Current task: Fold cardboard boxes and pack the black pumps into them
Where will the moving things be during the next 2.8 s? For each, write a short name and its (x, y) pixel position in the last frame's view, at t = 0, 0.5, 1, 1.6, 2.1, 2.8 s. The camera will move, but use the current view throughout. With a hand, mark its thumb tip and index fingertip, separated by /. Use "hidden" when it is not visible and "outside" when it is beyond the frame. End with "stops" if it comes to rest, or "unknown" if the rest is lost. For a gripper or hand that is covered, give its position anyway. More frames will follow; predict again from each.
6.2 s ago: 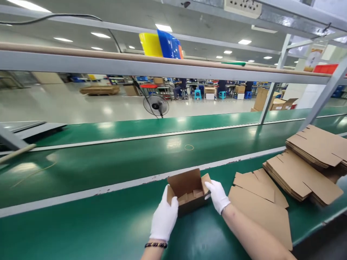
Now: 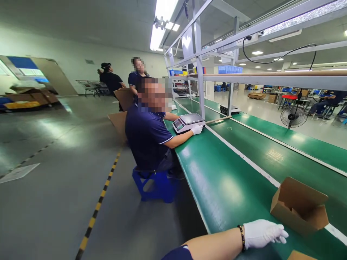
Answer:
brown cardboard box: hidden hidden outside (291, 218) (303, 216) (303, 216)
left hand: (279, 226)/(289, 239) (282, 237)/(288, 242) outside/(298, 247) (275, 226)/(268, 197) (288, 237)/(279, 203) outside

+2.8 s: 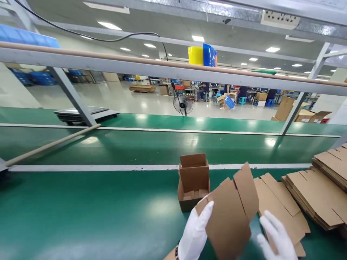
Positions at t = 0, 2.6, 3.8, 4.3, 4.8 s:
brown cardboard box: (229, 213) (205, 247) (250, 216) (231, 218) (221, 217)
left hand: (210, 201)/(215, 189) outside/(207, 258) (209, 192)/(217, 193) (217, 216)/(210, 197) (198, 218)/(200, 209)
right hand: (258, 235)/(259, 218) (218, 252)/(213, 231) (262, 206)/(254, 199) (240, 205)/(241, 194) (234, 204)/(229, 204)

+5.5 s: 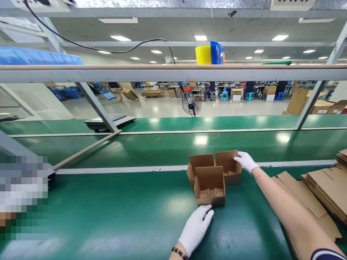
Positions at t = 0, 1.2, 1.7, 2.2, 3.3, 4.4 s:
brown cardboard box: (228, 168) (214, 162) stops
brown cardboard box: (304, 206) (296, 203) (260, 212) (232, 215) (248, 215) (236, 237)
left hand: (212, 212)/(213, 207) (217, 208)/(215, 199) (230, 210)/(231, 191) (212, 211)/(215, 197) unknown
right hand: (235, 158)/(233, 156) (298, 234)/(300, 206) (278, 259)/(274, 217) (255, 204)/(261, 183) (248, 235)/(238, 204) outside/(242, 242)

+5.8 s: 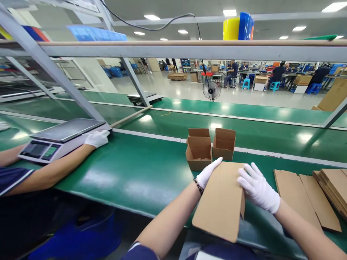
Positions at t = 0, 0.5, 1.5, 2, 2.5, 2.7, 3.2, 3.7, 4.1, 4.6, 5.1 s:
brown cardboard box: (221, 201) (236, 181) (220, 152) stops
brown cardboard box: (305, 200) (305, 200) (305, 200) (304, 199) (311, 201) (305, 206) (283, 215) (239, 195) (231, 195) (231, 202) (234, 204)
left hand: (223, 158)/(234, 168) (216, 185)/(215, 178) (224, 185)/(224, 180) (237, 177)/(231, 184) (274, 189)/(271, 194) (277, 176)/(279, 175) (297, 254)/(296, 236) (225, 180)/(219, 179) (220, 178)/(226, 179) (224, 190)/(232, 179) (235, 221)/(229, 204)
right hand: (246, 184)/(236, 182) (242, 201)/(244, 177) (243, 172)/(252, 161) (284, 217)/(297, 205) (308, 224)/(314, 204) (295, 235)/(296, 212) (278, 196)/(292, 180) (249, 192)/(247, 180) (249, 201)/(249, 179) (241, 198)/(237, 187) (236, 217)/(234, 193)

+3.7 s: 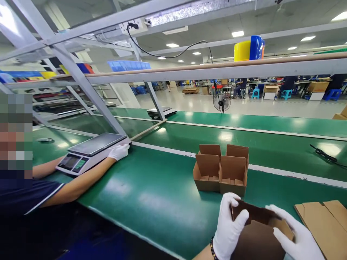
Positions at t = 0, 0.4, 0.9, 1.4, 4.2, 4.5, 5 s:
brown cardboard box: (260, 233) (250, 233) (251, 242) (255, 244) (233, 189) stops
black pump with power cord: outside outside outside outside (344, 159) (344, 188) (276, 212)
left hand: (243, 212)/(235, 209) (237, 208)/(243, 208) (242, 225)/(250, 210) outside/(249, 245) unknown
right hand: (273, 228)/(269, 210) (274, 244)/(272, 211) (264, 239)/(257, 221) outside/(255, 230) (329, 158)/(331, 158) (329, 190)/(341, 180) (276, 245)/(267, 208)

